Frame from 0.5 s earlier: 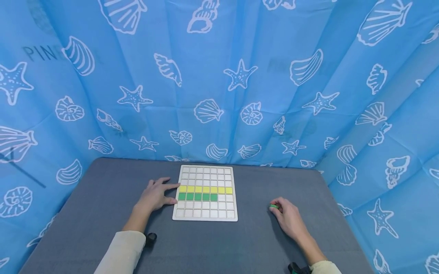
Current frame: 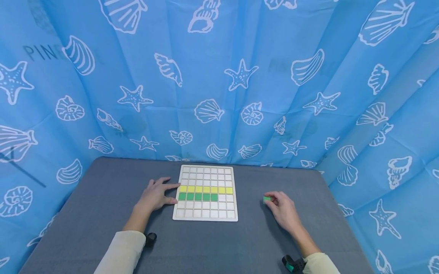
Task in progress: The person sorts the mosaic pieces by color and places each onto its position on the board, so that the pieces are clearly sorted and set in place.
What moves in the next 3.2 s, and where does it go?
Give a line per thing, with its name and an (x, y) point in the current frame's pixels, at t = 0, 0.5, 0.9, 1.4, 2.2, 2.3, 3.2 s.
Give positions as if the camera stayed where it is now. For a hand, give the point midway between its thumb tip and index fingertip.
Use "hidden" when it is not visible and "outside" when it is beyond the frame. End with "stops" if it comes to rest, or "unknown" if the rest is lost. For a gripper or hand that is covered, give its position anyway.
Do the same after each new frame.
green square mosaic tile: (267, 199) (257, 196) (247, 193) (232, 194) (221, 197) stops
right hand: (269, 198) (260, 194) (251, 191) (238, 192) (227, 196) stops

